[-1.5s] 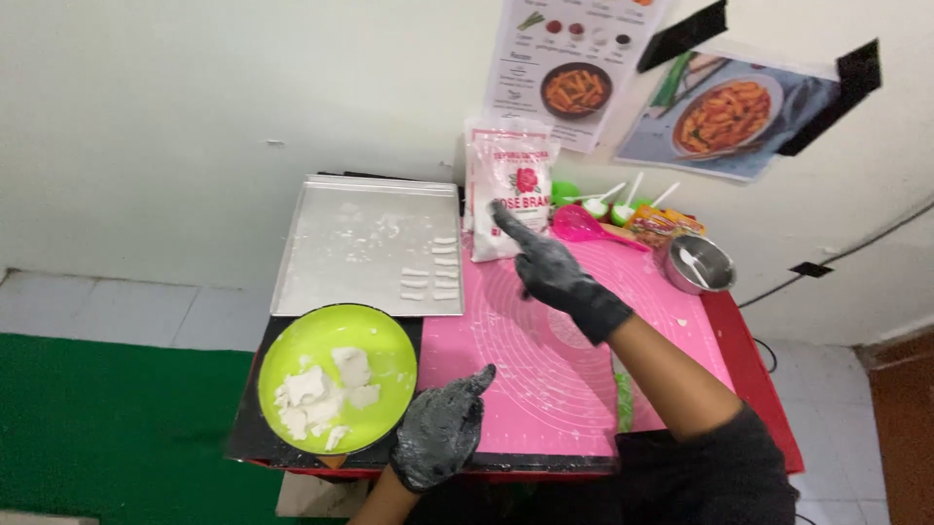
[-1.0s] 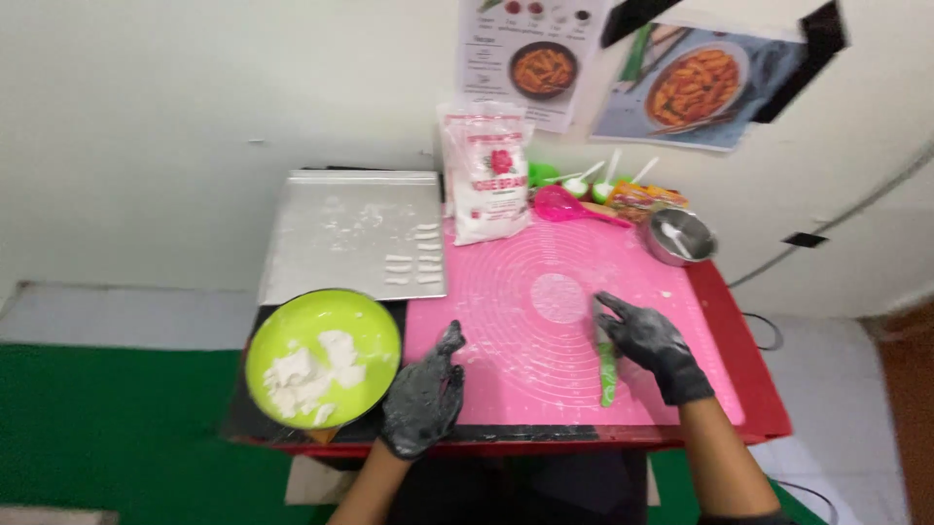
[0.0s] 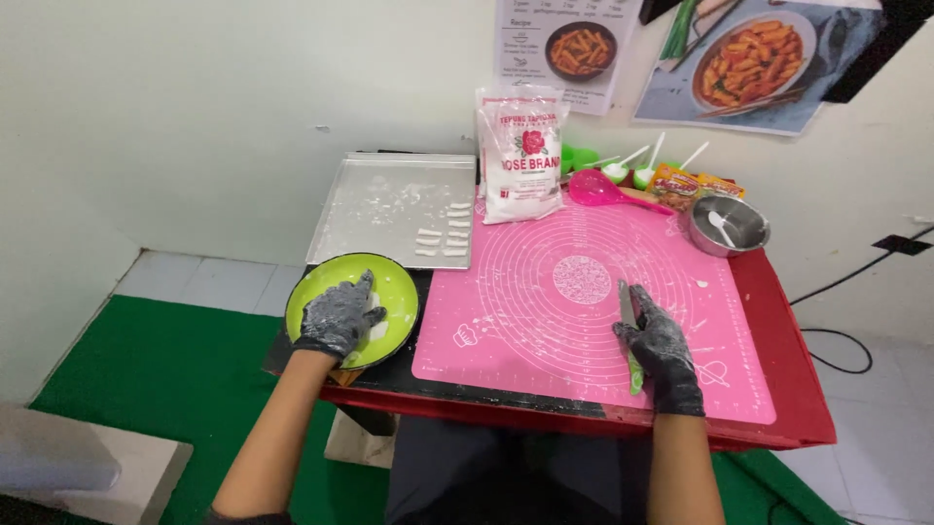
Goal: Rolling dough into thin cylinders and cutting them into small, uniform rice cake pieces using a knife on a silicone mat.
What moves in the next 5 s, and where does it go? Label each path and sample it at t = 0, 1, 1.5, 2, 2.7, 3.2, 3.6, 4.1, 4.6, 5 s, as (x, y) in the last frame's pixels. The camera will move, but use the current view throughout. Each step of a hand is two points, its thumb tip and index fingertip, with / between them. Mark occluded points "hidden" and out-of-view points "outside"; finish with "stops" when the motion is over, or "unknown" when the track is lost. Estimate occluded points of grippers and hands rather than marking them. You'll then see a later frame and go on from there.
green-handled knife: (630, 337) (630, 337) (630, 337) (630, 337) (630, 337) (630, 337) (630, 337) (630, 337) (635, 327) (706, 335)
lump of white dough: hidden hidden hidden (369, 282) (373, 264) (377, 258) (455, 234) (466, 235) (471, 248) (461, 250)
left hand: (378, 311)/(369, 275) (393, 322)/(386, 295) (393, 308)/(386, 292) (380, 277)/(371, 277) (360, 218)/(379, 254) (388, 232)/(396, 222) (449, 202)/(451, 183) (442, 200)/(459, 212) (452, 220)/(469, 209) (436, 225)/(460, 218)
right hand: (620, 326)/(636, 289) (623, 324)/(636, 287) (623, 324)/(639, 290) (621, 324)/(638, 291) (623, 322)/(635, 291) (624, 321)/(636, 291) (627, 316)/(640, 291) (641, 313)/(658, 295) (627, 327)/(650, 306) (692, 319)/(731, 302)

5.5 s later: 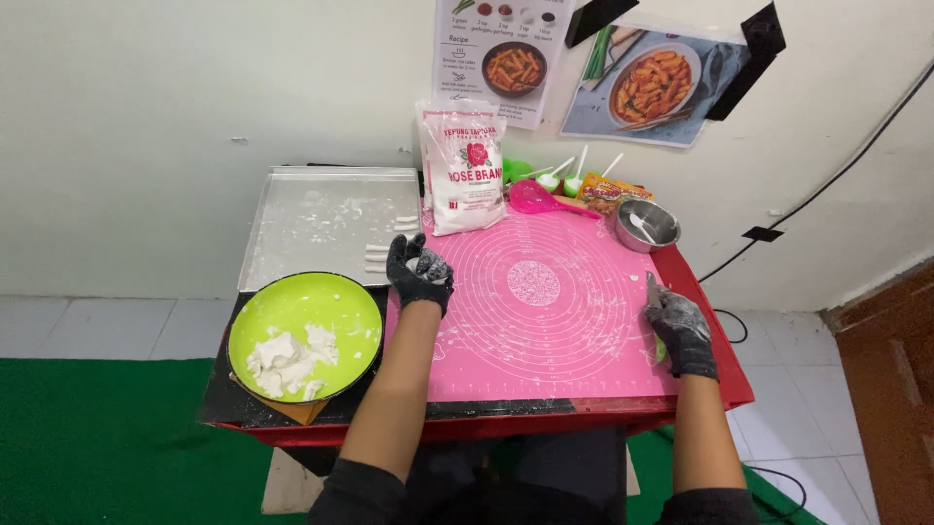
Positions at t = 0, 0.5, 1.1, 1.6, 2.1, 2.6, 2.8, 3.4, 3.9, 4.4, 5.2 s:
lump of white dough: (422, 267) (429, 268) (444, 271) (463, 277) (468, 284) (457, 273) (463, 274) (463, 277) (455, 277) (428, 265) (456, 273)
left hand: (394, 237)/(419, 252) (409, 236)/(432, 233) (420, 244)/(441, 237) (445, 251)/(473, 248) (451, 244)/(466, 272) (433, 238)/(472, 239) (431, 239)/(480, 232) (447, 232)/(491, 229) (445, 229)/(459, 231) (401, 236)/(438, 251) (430, 225)/(455, 246)
right hand: (648, 306)/(654, 287) (640, 299)/(640, 286) (642, 296)/(642, 280) (634, 271)/(636, 272) (592, 278)/(589, 264) (584, 278)/(583, 266) (545, 279)/(542, 260) (471, 277)/(467, 264) (504, 258)/(495, 237) (526, 242)/(514, 238) (529, 242)/(517, 244)

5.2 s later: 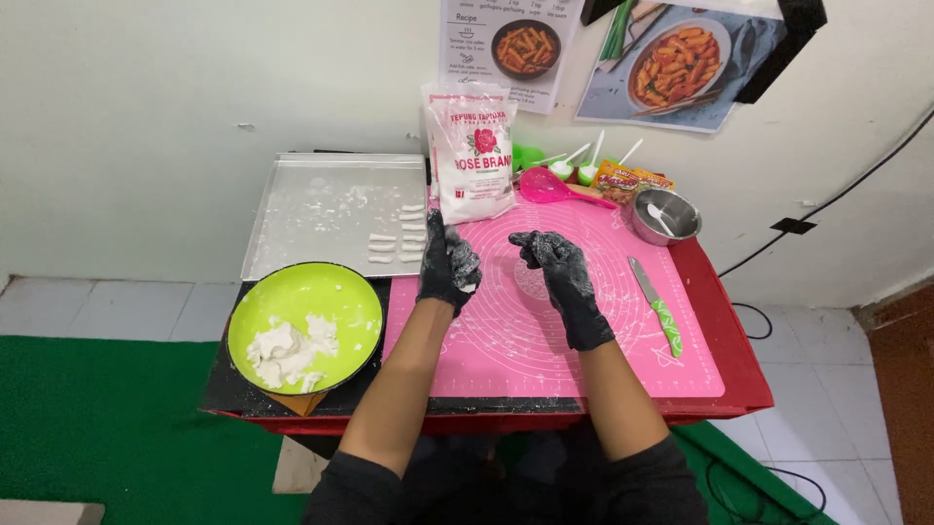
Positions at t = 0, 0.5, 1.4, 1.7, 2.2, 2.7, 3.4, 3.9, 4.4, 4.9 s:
lump of white dough: (458, 265) (469, 265) stops
small white plastic spoon: (658, 217) (659, 213) (660, 207) (669, 206) (592, 208) (501, 259) (493, 260) (490, 253) (592, 184) (674, 225)
left hand: (432, 216)/(457, 238) (443, 230)/(482, 223) (448, 227)/(494, 217) (442, 228)/(489, 216) (444, 233)/(492, 219) (442, 234)/(487, 219) (447, 236)/(482, 218) (440, 236)/(485, 219) stops
right hand: (534, 235)/(522, 237) (624, 198)/(623, 199) (679, 209)/(685, 212) (691, 213)/(695, 214) (618, 221)/(620, 208) (527, 272)/(530, 267) (520, 273)/(524, 265) (523, 263)/(531, 263) (609, 212)/(619, 212) (698, 218)/(706, 223)

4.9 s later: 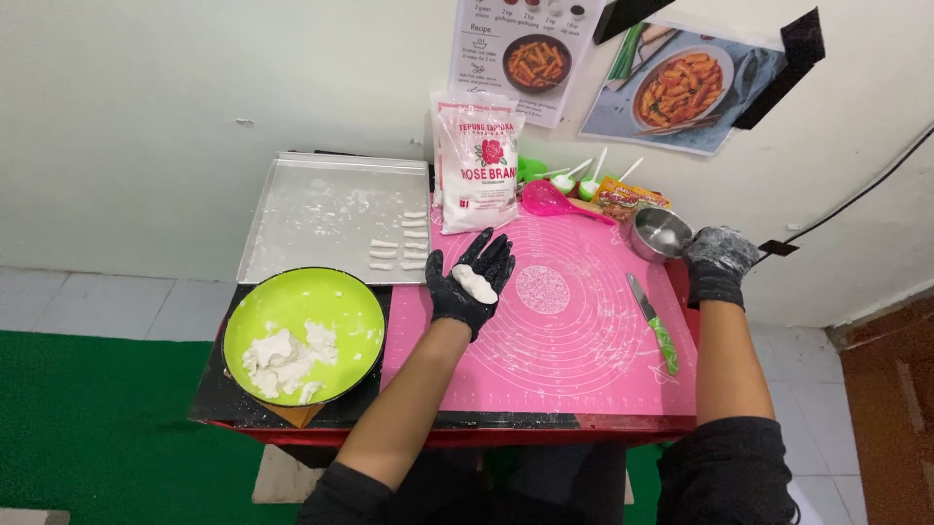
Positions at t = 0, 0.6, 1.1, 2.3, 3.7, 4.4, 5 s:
lump of white dough: (474, 283) (476, 281) (477, 276) (460, 265) hidden hidden (457, 275)
left hand: (435, 247)/(485, 229) (438, 247)/(476, 229) (460, 221)/(483, 238) (428, 229)/(467, 240) (514, 260)/(488, 227) (484, 243)/(471, 246) (445, 233)/(451, 258)
right hand: (692, 242)/(699, 246) (520, 301)/(517, 283) (487, 295)/(488, 278) (517, 256)/(498, 251) (569, 244)/(557, 278) (499, 259)/(487, 245) (558, 246)/(543, 225)

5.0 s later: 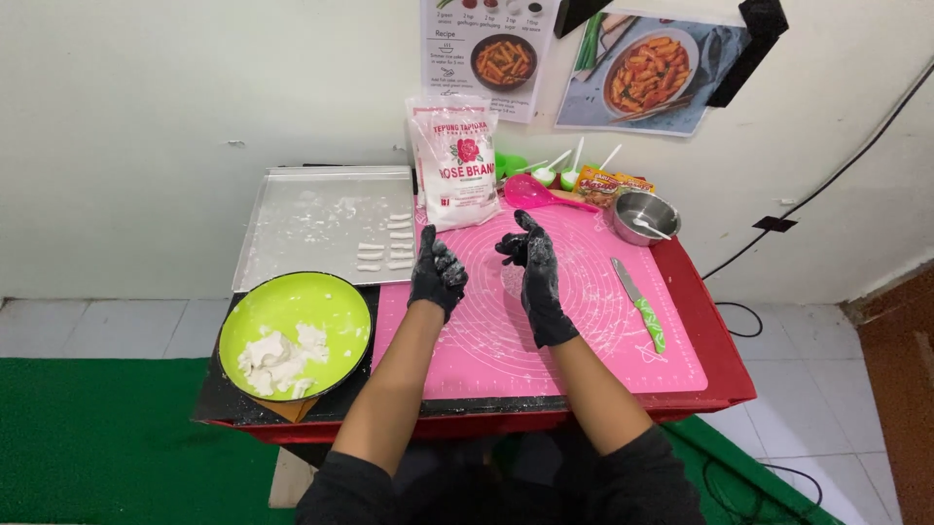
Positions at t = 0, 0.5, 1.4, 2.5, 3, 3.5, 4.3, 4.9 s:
lump of white dough: (444, 268) hidden hidden hidden (504, 248) (469, 246) (483, 268) (491, 277)
left hand: (429, 229)/(437, 252) (466, 258)/(450, 237) (494, 252)/(468, 226) (475, 247)/(457, 223) (488, 252)/(487, 240) (482, 242)/(475, 247) (473, 243)/(486, 252) (466, 244)/(485, 274)
right hand: (539, 232)/(524, 214) (511, 238)/(486, 231) (499, 240)/(482, 256) (550, 225)/(535, 256) (536, 227)/(503, 228) (523, 226)/(490, 229) (470, 292)/(471, 240) (479, 300)/(474, 261)

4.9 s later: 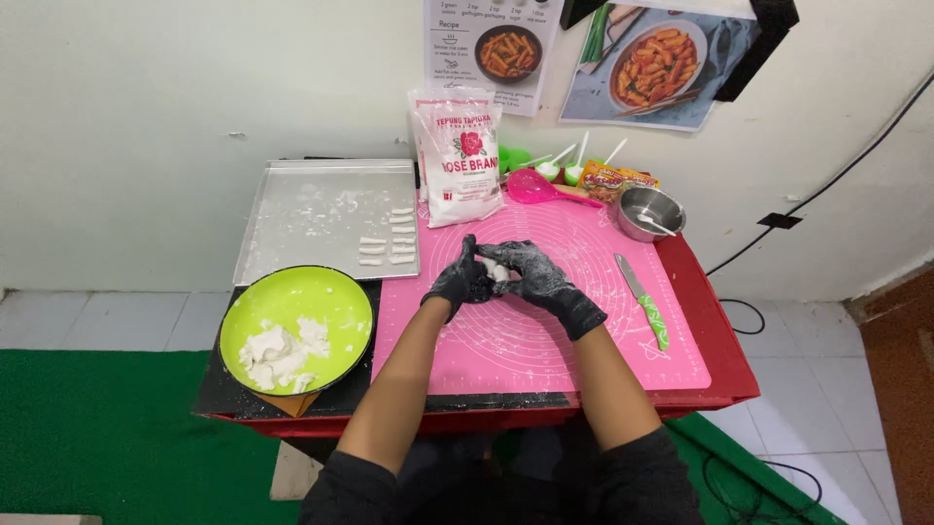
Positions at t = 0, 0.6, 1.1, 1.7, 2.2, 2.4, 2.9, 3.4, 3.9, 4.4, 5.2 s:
lump of white dough: (495, 270) (503, 258) (502, 255) (495, 241) (477, 245) (478, 244) (477, 241) (474, 243) (483, 248) (497, 250) (502, 243)
left hand: (470, 236)/(489, 267) (434, 222)/(487, 239) (441, 226)/(480, 239) (481, 240)/(489, 244) (489, 243)/(481, 240) (491, 240)/(479, 236) (476, 239)/(475, 234) (476, 239)/(471, 236) (476, 229)/(481, 241) (489, 245)/(484, 247) (482, 254)/(485, 237)
right hand: (483, 293)/(478, 253) (488, 271)/(491, 238) (490, 259)/(489, 239) (497, 243)/(495, 219) (479, 256)/(475, 230) (478, 258)/(481, 230) (509, 233)/(507, 205) (473, 265)/(483, 219) (482, 264)/(484, 236) (487, 253)/(489, 238) (480, 247)/(490, 225)

